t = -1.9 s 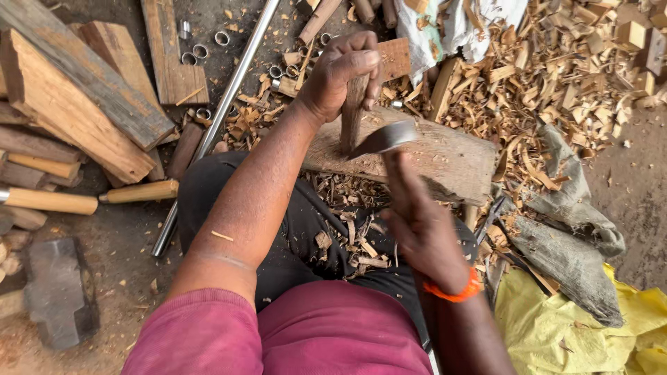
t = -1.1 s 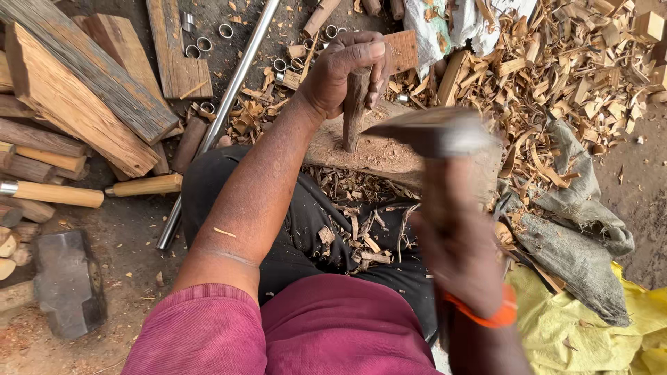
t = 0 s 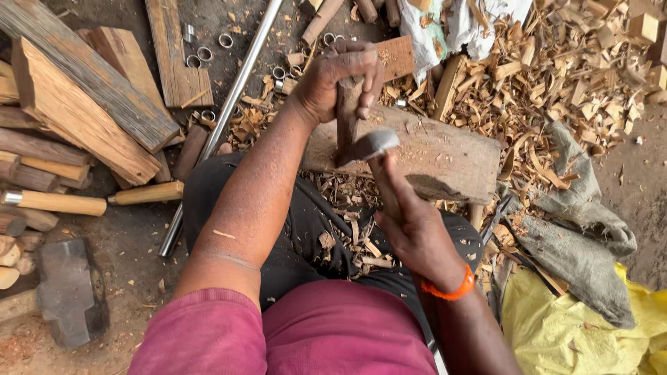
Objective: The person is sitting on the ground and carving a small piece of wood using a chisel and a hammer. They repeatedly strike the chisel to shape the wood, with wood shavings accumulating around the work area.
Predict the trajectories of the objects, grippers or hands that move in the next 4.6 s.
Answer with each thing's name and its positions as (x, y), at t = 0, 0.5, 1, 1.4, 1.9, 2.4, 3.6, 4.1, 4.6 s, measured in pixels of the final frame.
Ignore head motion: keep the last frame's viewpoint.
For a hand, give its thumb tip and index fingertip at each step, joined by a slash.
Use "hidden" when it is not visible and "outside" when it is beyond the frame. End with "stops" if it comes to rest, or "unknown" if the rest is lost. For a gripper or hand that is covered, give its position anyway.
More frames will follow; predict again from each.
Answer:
short brown wooden stick: (347, 117) (352, 113) (352, 110) (348, 113) (343, 108) (344, 95) (366, 97) (360, 96) (387, 168)
wooden-handled adze hammer: (378, 165) (390, 160) (398, 157) (379, 165) (396, 159) (482, 159) (466, 148) (472, 159) (458, 154)
left hand: (371, 66)/(366, 87) (373, 55)/(371, 64) (371, 45)/(373, 69) (365, 39)/(364, 80) (351, 30)/(355, 72) (343, 68)/(333, 46) (368, 123)/(387, 99) (373, 109)/(376, 108) (386, 188)/(391, 167)
right hand: (377, 214)/(392, 147) (389, 214)/(394, 149) (396, 212)/(410, 148) (381, 216)/(395, 151) (388, 210)/(409, 145) (452, 193)/(511, 152) (438, 186)/(491, 147) (442, 195)/(493, 160) (432, 194)/(479, 156)

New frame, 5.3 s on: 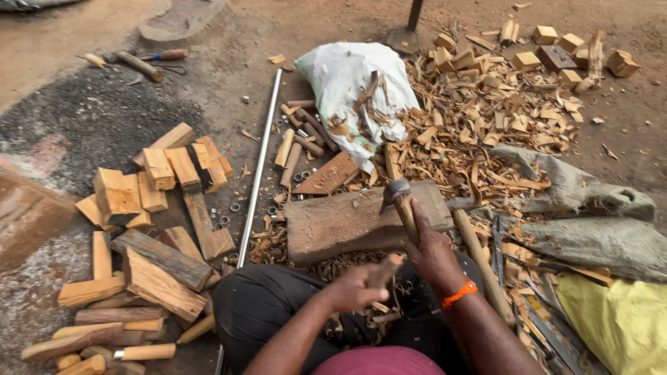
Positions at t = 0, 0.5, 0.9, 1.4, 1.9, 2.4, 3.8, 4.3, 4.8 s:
short brown wooden stick: (381, 275) (292, 197) (289, 197) (297, 196) (325, 199) (358, 224) (312, 198) stops
left hand: (384, 296)/(388, 280) (295, 190)/(303, 189) (297, 186)/(298, 187) (312, 186)/(310, 186) (339, 208)/(328, 198) (364, 227)/(374, 222) (313, 186)/(321, 188) (307, 186)/(318, 186) (301, 187)/(315, 193)

